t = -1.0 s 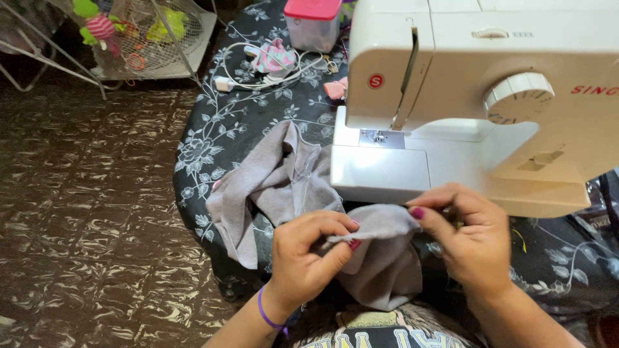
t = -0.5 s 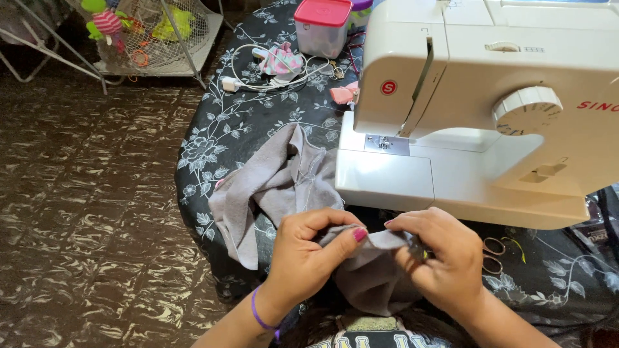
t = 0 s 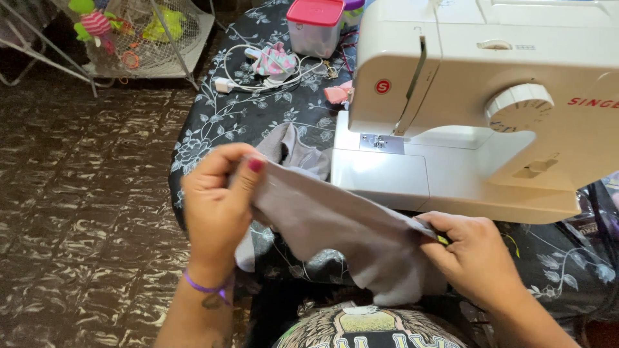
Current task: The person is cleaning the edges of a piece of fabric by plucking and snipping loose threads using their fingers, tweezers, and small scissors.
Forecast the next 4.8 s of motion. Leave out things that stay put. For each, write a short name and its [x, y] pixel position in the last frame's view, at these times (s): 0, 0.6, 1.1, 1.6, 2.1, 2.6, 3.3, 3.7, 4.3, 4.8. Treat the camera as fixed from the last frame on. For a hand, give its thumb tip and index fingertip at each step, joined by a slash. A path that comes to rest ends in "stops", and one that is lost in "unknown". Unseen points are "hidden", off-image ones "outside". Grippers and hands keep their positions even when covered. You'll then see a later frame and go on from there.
gray fabric strip: [339, 227] [337, 211] [345, 225] [342, 223] [335, 217] [373, 218] [370, 242] [374, 239] [367, 239] [365, 239]
yellow-green thread snips: [430, 232] [511, 231] [519, 259] [509, 247] [496, 233] [508, 234] [545, 275] [540, 269] [531, 262] [522, 263]
left hand: [257, 159]/[259, 158] [207, 135]/[204, 136] [240, 182]/[245, 181] [255, 203]/[266, 185] [347, 260]/[344, 223] [390, 237]/[382, 224] [476, 271]/[472, 234] [478, 279]/[479, 245] [471, 284]/[471, 238] [471, 285]/[472, 236]
right hand: [426, 242]/[413, 236] [472, 238]/[470, 237] [498, 269]/[493, 243] [444, 241]/[445, 230] [358, 239]/[359, 235] [514, 248]/[511, 234] [524, 285]/[523, 273] [522, 289]/[524, 275] [519, 279]/[519, 272] [515, 281]/[513, 273]

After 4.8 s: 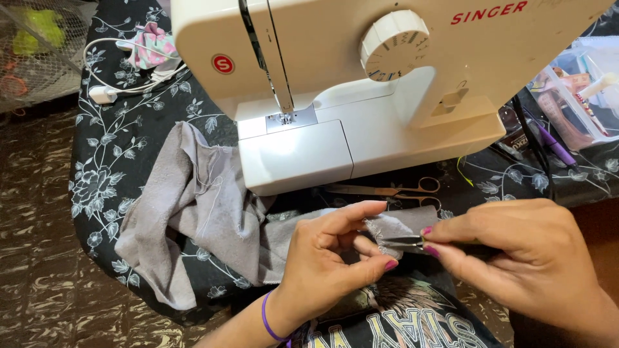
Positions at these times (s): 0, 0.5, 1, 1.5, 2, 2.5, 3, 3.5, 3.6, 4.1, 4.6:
yellow-green thread snips: [422, 243] [424, 232] [422, 237] [418, 240] [415, 240] [417, 236] [416, 238] [427, 234] [456, 202] [407, 262] [434, 260]
left hand: [394, 261]/[387, 206] [397, 259]/[388, 205] [397, 256]/[382, 201] [397, 259]/[384, 201] [394, 258]/[378, 198] [391, 261]/[378, 198] [389, 265]/[376, 199] [386, 265]/[361, 193] [382, 262]/[357, 192] stops
right hand: [431, 250]/[429, 241] [434, 239]/[431, 228] [434, 244]/[432, 235] [430, 245]/[427, 236] [428, 245]/[424, 234] [428, 244]/[424, 227] [434, 240]/[427, 226] [444, 230]/[434, 214] [481, 208]/[461, 162] [366, 248]/[366, 234] [381, 248]/[381, 241]

